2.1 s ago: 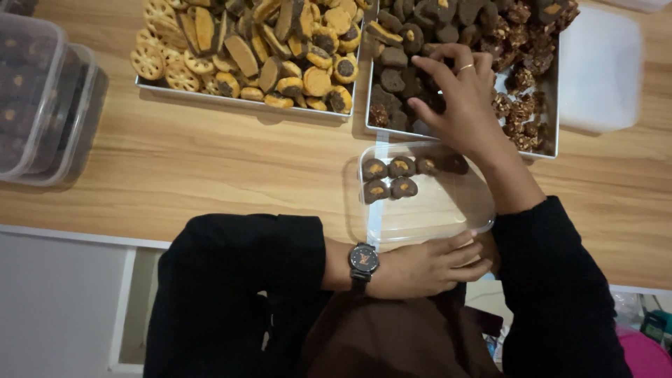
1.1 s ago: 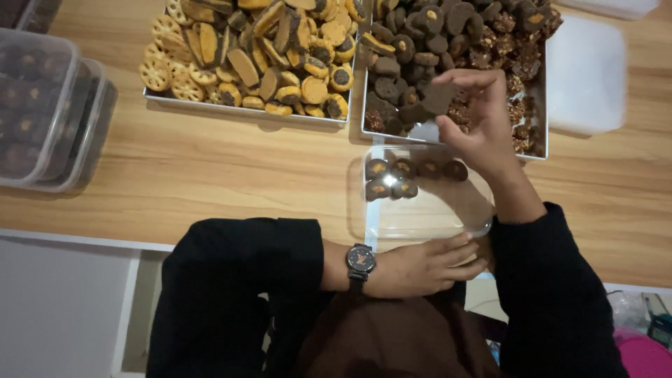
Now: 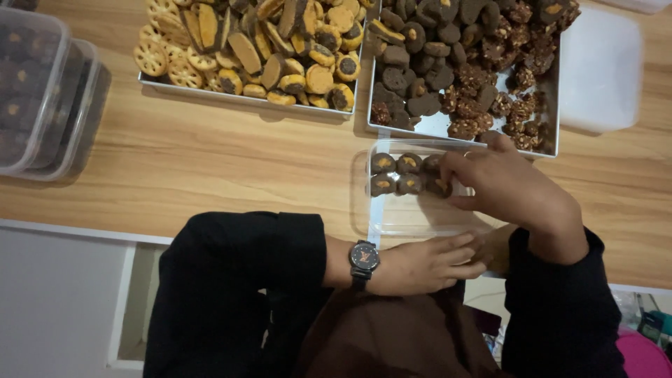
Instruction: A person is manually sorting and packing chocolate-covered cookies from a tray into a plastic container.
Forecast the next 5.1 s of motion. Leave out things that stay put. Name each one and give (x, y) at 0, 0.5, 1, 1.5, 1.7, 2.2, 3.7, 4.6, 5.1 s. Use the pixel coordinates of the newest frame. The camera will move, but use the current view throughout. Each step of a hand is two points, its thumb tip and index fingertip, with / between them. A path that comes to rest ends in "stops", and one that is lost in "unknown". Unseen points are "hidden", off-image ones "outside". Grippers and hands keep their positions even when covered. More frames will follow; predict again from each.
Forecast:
chocolate cookie with nut: (424, 105) (424, 105) (424, 105) (424, 108) (421, 109) (423, 118) (466, 157) (462, 184) (464, 186)
right hand: (453, 201)/(453, 186) (453, 198)/(444, 182) (444, 154)/(447, 141) (438, 113)/(426, 96) (434, 122)/(425, 105) (431, 122)/(425, 105) (468, 168)/(466, 153) (471, 192)/(470, 188) (459, 171)/(464, 169)

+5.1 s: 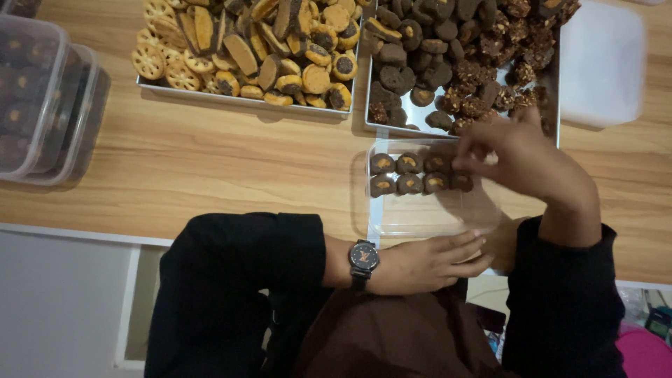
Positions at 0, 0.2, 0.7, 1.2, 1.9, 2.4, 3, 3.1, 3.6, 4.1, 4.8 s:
chocolate cookie with nut: hidden hidden (458, 75) (411, 141) (371, 209) (376, 199) stops
chocolate cookie with nut: hidden hidden hidden hidden hidden hidden hidden hidden (408, 131) (422, 140) (410, 203)
left hand: (454, 278)/(458, 269) (456, 275)/(467, 263) (455, 274)/(464, 265) (442, 271)/(456, 267) (440, 270)/(457, 271) (442, 272)/(461, 272) (449, 269)/(458, 266) (449, 271)/(458, 267) (444, 274)/(456, 271) (445, 273)/(457, 269) (448, 275)/(473, 263)
right hand: (457, 169)/(462, 166) (461, 109)/(457, 91) (456, 86)/(457, 53) (423, 150)/(424, 129) (378, 226)/(384, 204) (380, 219)/(388, 196) (423, 130)/(413, 113) (415, 132)/(403, 118) (408, 138)/(396, 128) (423, 155)/(415, 125) (430, 205)/(426, 204)

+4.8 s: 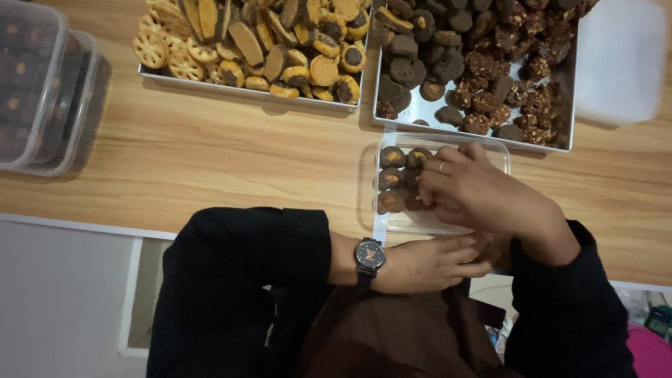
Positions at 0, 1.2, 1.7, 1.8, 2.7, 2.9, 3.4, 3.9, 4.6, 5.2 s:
chocolate cookie with nut: hidden (399, 102) (399, 102) (397, 105) (407, 112) (420, 112) (445, 164) (439, 198) stops
left hand: (453, 274)/(478, 262) (457, 277)/(465, 266) (451, 268)/(462, 266) (447, 269)/(460, 268) (444, 268)/(459, 267) (443, 267)/(459, 267) (456, 273)/(463, 265) (453, 274)/(461, 267) (454, 274)/(464, 267) (456, 269)/(476, 262)
right hand: (437, 203)/(434, 203) (454, 131)/(429, 122) (416, 123)/(404, 109) (414, 123)/(405, 105) (411, 131)/(403, 122) (439, 121)/(423, 105) (458, 179)/(443, 163) (451, 203)/(447, 193) (450, 206)/(453, 196) (444, 202)/(450, 195)

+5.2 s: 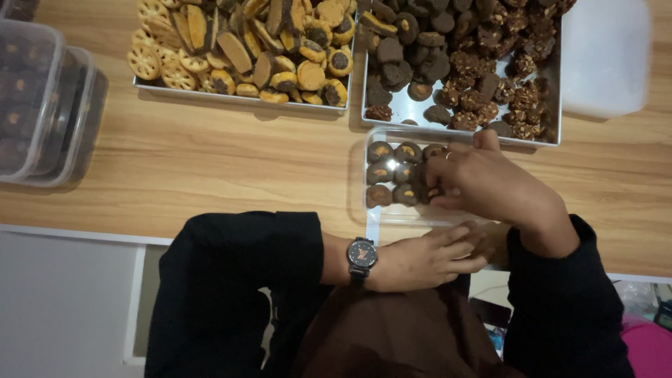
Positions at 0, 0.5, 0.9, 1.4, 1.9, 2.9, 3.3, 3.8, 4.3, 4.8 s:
chocolate cookie with nut: (487, 86) (487, 86) (495, 92) (479, 148) (457, 191) stops
left hand: (452, 266)/(472, 259) (459, 264)/(469, 253) (453, 261)/(461, 259) (455, 262)/(468, 258) (451, 266)/(477, 256) (450, 267)/(457, 263) (451, 267)/(462, 263) stops
right hand: (437, 199)/(442, 192) (518, 93)/(505, 82) (494, 101)/(502, 89) (484, 167)/(478, 155) (464, 196)/(473, 180) (466, 201)/(467, 190) (461, 197)/(472, 187) (542, 81)/(526, 76) (529, 114)/(504, 130) (511, 126)/(513, 127)

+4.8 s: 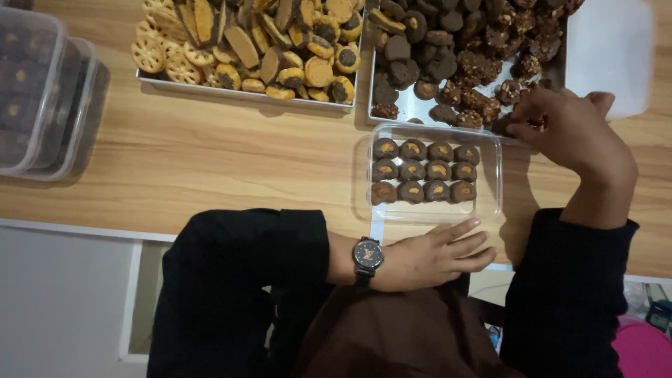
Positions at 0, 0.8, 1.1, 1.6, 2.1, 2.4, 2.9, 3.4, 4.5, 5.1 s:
clear plastic container: (437, 174) (435, 174) (435, 176) (432, 176) (432, 175) (424, 177) stops
chocolate cookie with nut: (505, 126) (387, 205) (387, 207) (386, 209) (381, 215) stops
chocolate cookie with nut: (401, 71) (401, 71) (401, 71) (401, 71) (401, 71) (402, 73) (418, 94) (400, 195) (403, 213) (409, 215)
left hand: (457, 261)/(465, 257) (456, 258)/(486, 252) (453, 261)/(489, 252) (453, 264)/(483, 253) (453, 265)/(461, 263) (452, 263)/(458, 263) (451, 261)/(461, 262) (456, 263)/(490, 256) (461, 256)/(493, 255) (452, 262)/(465, 263)
right hand: (515, 126)/(517, 127) (392, 215)/(388, 202) (398, 217)/(385, 204) (404, 220)/(391, 206) (409, 104)/(414, 85) (392, 85)/(409, 61) (421, 104)/(423, 100) (418, 190)/(415, 190) (422, 211)/(408, 208) (427, 133)/(429, 129)

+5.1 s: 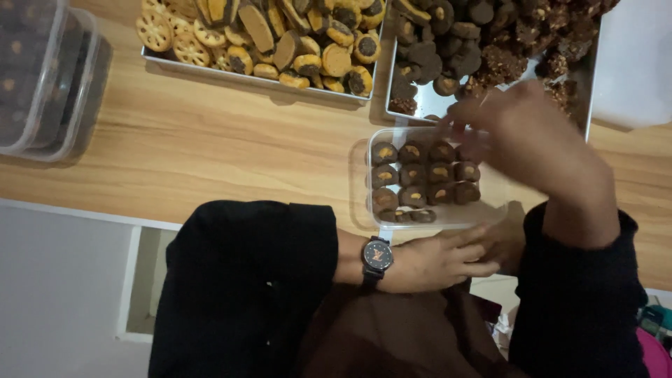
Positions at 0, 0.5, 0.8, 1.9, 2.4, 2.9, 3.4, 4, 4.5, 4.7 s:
chocolate cookie with nut: (465, 30) (465, 30) (468, 55) (445, 212) (446, 213) stops
chocolate cookie with nut: hidden hidden hidden (468, 70) (468, 70) (468, 70) (468, 70) (468, 70) (468, 107) (472, 181)
left hand: (459, 265)/(472, 267) (467, 262)/(480, 260) (466, 265)/(488, 260) (461, 260)/(503, 256) (462, 256)/(508, 257) (464, 261)/(507, 258) (455, 269)/(471, 264) (464, 269)/(481, 262) (459, 268)/(471, 265) (459, 267)/(481, 261)
right hand: (449, 134)/(451, 130) (484, 34)/(465, 35) (473, 61)/(475, 50) (447, 212)/(445, 209) (455, 213)/(449, 218) (456, 205)/(457, 203) (454, 185)/(447, 188) (460, 79)/(489, 58) (472, 126)/(479, 114) (474, 199)/(471, 193)

